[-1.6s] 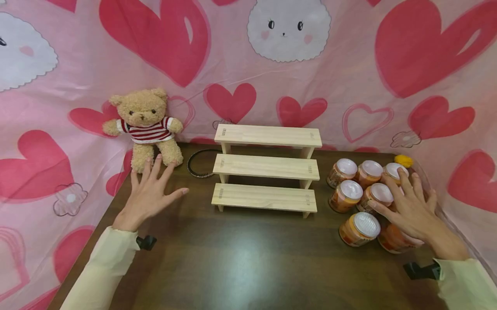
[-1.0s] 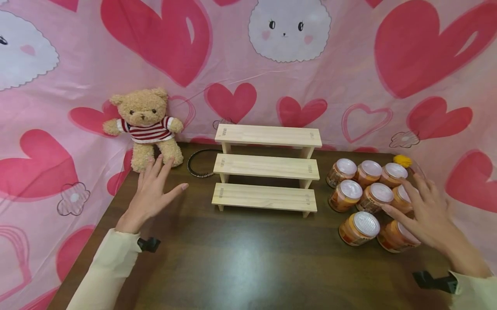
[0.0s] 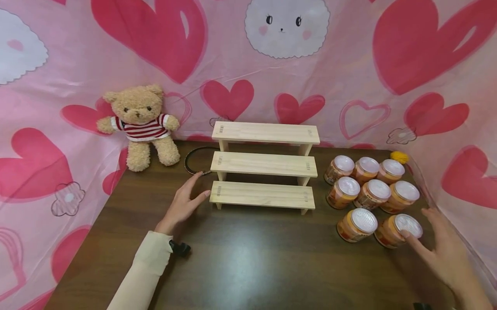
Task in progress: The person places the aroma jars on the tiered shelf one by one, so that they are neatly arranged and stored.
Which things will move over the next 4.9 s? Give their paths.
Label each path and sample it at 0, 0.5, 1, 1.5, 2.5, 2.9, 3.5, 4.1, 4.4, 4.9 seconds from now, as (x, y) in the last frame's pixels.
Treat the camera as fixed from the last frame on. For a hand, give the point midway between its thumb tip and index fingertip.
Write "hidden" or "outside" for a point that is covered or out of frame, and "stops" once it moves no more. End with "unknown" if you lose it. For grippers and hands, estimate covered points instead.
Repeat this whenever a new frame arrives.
orange aroma jar with white lid: (398, 231) (398, 231) (398, 230) (398, 231) (397, 231) (399, 232) (411, 230) (417, 221) (414, 213) (394, 197)
left hand: (204, 182) (213, 188) stops
right hand: (419, 221) (414, 228) (411, 229) (409, 229) (409, 229) (412, 230) (424, 230) (431, 218) (428, 209) (407, 193)

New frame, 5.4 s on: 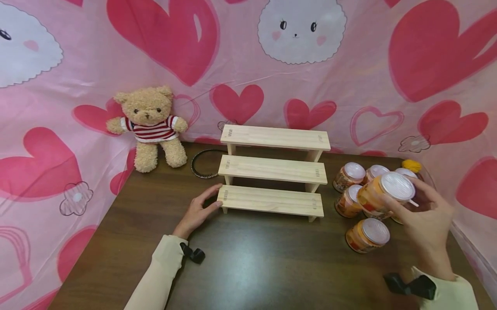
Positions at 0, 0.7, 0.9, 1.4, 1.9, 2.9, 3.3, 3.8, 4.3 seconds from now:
orange aroma jar with white lid: (386, 194) (351, 177) (344, 173) (326, 161) (311, 151) (287, 136) (275, 132) (264, 125) (254, 121)
right hand: (397, 187) (359, 169) (351, 164) (332, 152) (315, 140) (288, 124) (276, 119) (263, 111) (252, 107)

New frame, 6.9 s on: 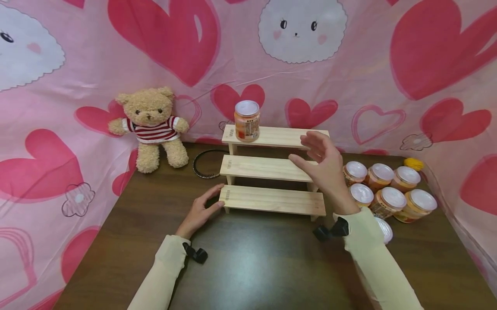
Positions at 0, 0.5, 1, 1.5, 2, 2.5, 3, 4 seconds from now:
orange aroma jar with white lid: (381, 232) (381, 232) (381, 232) (381, 232) (372, 232) stops
right hand: (299, 144) (328, 167) (361, 192) (382, 216) (377, 228) (378, 231) (380, 232) (383, 231)

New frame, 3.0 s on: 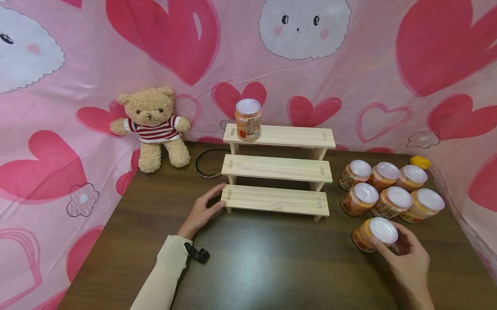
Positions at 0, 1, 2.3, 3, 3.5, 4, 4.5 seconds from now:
orange aroma jar with white lid: (374, 234) (376, 234) (373, 211) (360, 191) (350, 175) (338, 158) (324, 146)
right hand: (385, 233) (388, 231) (387, 209) (371, 185) (360, 167) (347, 149) (332, 134)

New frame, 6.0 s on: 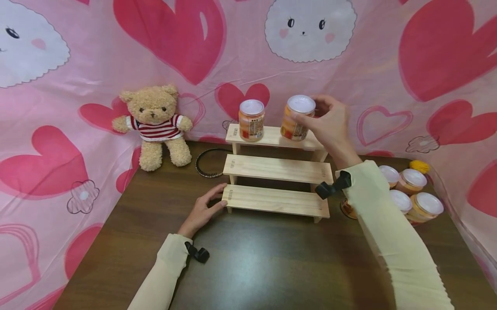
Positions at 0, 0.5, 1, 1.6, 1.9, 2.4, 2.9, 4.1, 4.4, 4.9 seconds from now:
right hand: (300, 105) (292, 106) (291, 108) (305, 111) (319, 114) (336, 129) (372, 151) (428, 188) (438, 193) (449, 201)

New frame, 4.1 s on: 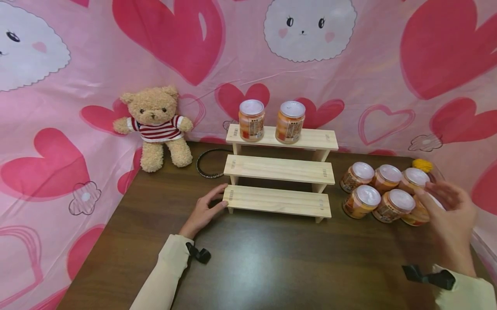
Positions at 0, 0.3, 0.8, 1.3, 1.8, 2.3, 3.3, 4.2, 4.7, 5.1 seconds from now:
orange aroma jar with white lid: (417, 213) (417, 213) (417, 213) (417, 213) (423, 208) (423, 208) (435, 206) (446, 193) (441, 185) (434, 177)
right hand: (431, 188) (442, 193) (453, 201) (441, 205) (438, 204) (434, 204) (450, 202) (463, 188) (456, 179) (450, 175)

